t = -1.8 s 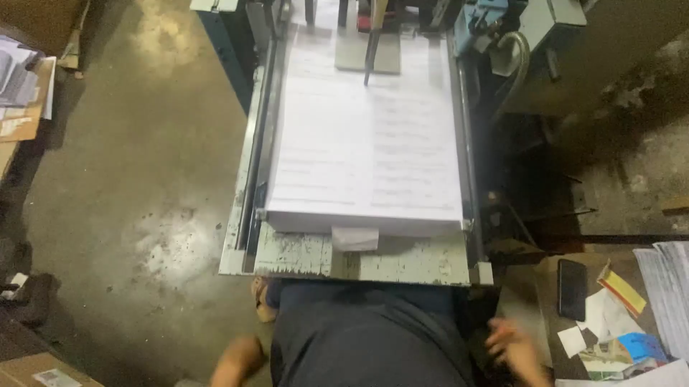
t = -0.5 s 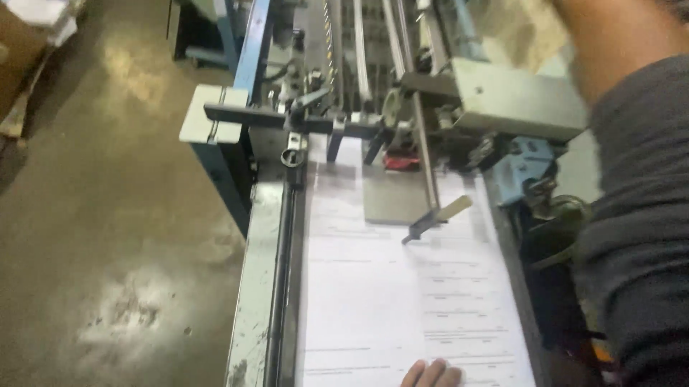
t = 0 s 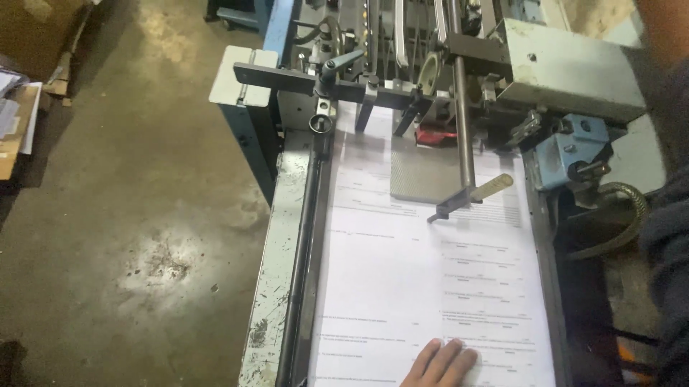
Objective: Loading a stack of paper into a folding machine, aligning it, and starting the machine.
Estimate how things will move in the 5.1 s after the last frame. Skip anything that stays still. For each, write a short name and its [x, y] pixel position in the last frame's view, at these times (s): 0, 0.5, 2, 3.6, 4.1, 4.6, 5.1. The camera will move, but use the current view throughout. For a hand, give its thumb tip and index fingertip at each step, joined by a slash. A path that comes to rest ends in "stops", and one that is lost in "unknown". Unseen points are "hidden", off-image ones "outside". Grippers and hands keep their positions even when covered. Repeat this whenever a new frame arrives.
left hand: [483, 383]/[473, 352] outside outside outside outside stops

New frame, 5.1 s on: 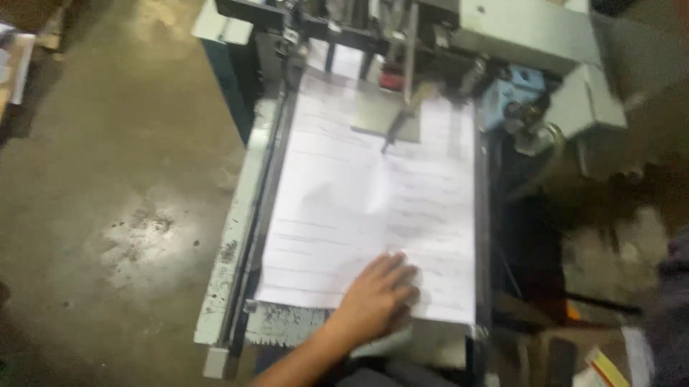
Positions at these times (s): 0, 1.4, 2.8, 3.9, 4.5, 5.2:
stack of printed white paper sheets: [377, 193] [386, 225] [384, 240] [384, 251] stops
left hand: [407, 311]/[413, 294] [421, 334]/[421, 310] [410, 320]/[423, 300] [417, 326]/[421, 311] [402, 314]/[422, 301] [404, 319]/[424, 304]
right hand: [451, 65]/[454, 61] [465, 317]/[464, 306] [470, 331]/[465, 309] [461, 312]/[461, 306] [465, 324]/[462, 305] [467, 328]/[461, 304]

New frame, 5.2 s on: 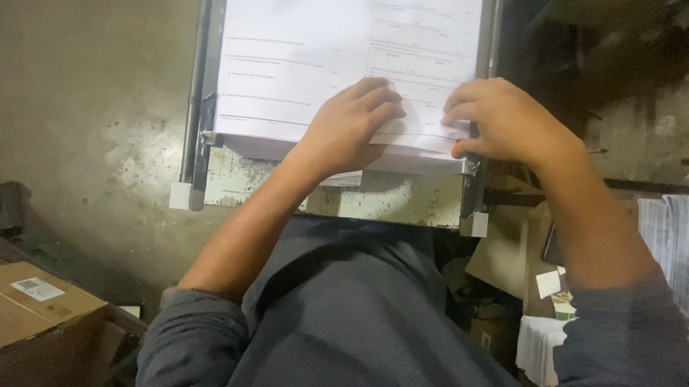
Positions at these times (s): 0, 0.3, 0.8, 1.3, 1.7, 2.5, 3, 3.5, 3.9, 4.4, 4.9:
stack of printed white paper sheets: [351, 56] [349, 54] [350, 55] [351, 52] [353, 54] [353, 53] [355, 38] stops
left hand: [379, 141]/[398, 114] [381, 135]/[398, 112] [384, 143]/[388, 128] [378, 135]/[395, 114] [387, 152]/[390, 124] [374, 133]/[394, 114] [383, 148]/[387, 122] [375, 148]/[390, 119] [377, 144]/[395, 117] [385, 146]/[390, 123] [381, 146]/[393, 119]
right hand: [452, 151]/[448, 127] [453, 148]/[450, 127] [447, 124]/[448, 123] [454, 143]/[446, 126] [446, 129]/[450, 123] [453, 152]/[453, 131] [453, 143]/[448, 129] [453, 133]/[448, 125] [451, 157]/[454, 133] [449, 134]/[450, 127] [453, 149]/[450, 135]

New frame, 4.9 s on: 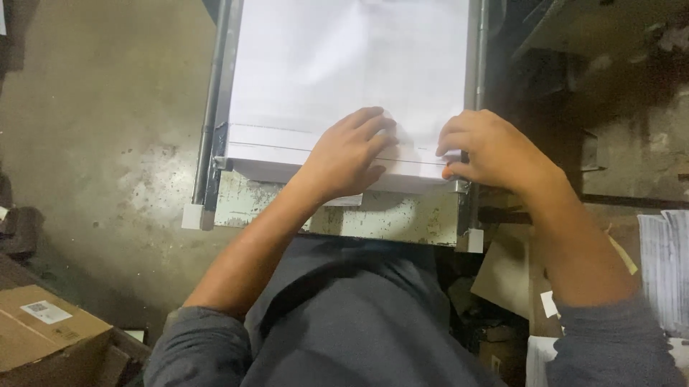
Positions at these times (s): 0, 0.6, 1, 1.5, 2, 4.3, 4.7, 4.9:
stack of printed white paper sheets: [351, 73] [356, 72] [356, 73] [354, 66] [351, 56] [340, 13] [340, 10] [346, 18]
left hand: [379, 167]/[390, 141] [380, 166]/[389, 145] [378, 168]/[394, 139] [376, 167]/[395, 135] [377, 167]/[396, 137] [369, 142]/[379, 124] [370, 143]/[378, 131] [378, 154]/[385, 138]
right hand: [447, 169]/[444, 156] [446, 152]/[442, 146] [446, 170]/[441, 152] [446, 172]/[441, 153] [446, 173]/[439, 150] outside unknown

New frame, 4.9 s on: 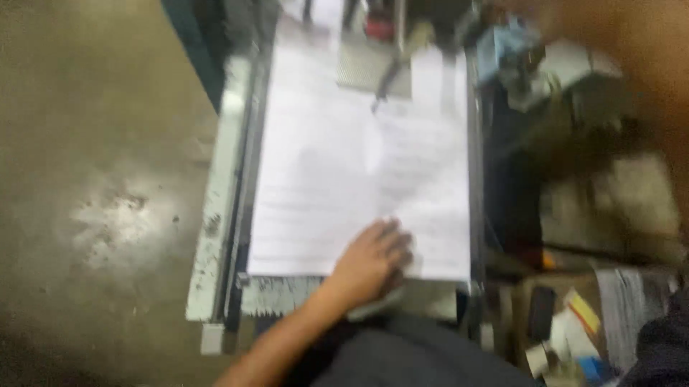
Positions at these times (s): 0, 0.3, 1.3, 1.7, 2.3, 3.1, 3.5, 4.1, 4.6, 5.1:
stack of printed white paper sheets: [366, 145] [365, 170] [378, 208] [375, 203] [376, 204] [377, 206] [376, 204] [377, 205] [379, 206] [375, 200]
left hand: [400, 272]/[407, 258] [402, 281]/[405, 259] [408, 293]/[421, 271] [410, 290]/[416, 269] [407, 286]/[415, 266] [410, 290]/[416, 266] [411, 293]/[412, 269] [406, 284]/[415, 265] stops
right hand: [482, 137]/[463, 126] [459, 280]/[456, 263] [464, 285]/[462, 269] [454, 264]/[455, 255] [456, 275]/[455, 257] [457, 271]/[458, 260] [451, 272]/[453, 258] [458, 276]/[456, 260] [461, 283]/[457, 261] [451, 264]/[453, 252]

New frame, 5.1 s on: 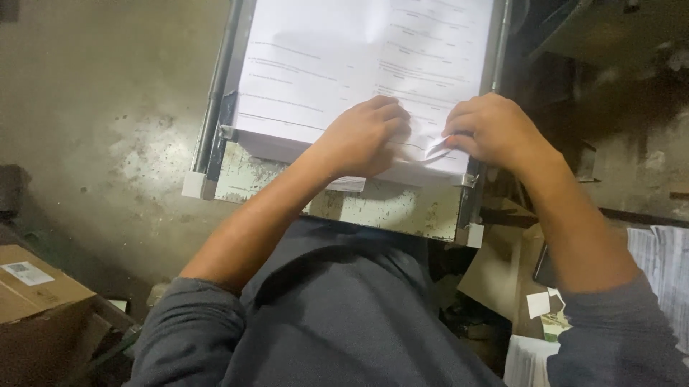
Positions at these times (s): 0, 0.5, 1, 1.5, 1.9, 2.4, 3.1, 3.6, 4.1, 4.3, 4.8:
right hand: [444, 147]/[448, 135] [452, 167]/[448, 139] [450, 145]/[450, 137] [455, 140]/[449, 139] [449, 162]/[444, 141] [448, 162]/[449, 141] [447, 166]/[445, 140] [444, 149]/[448, 137] [450, 156]/[448, 137] [442, 153]/[448, 137] [447, 157]/[445, 136]

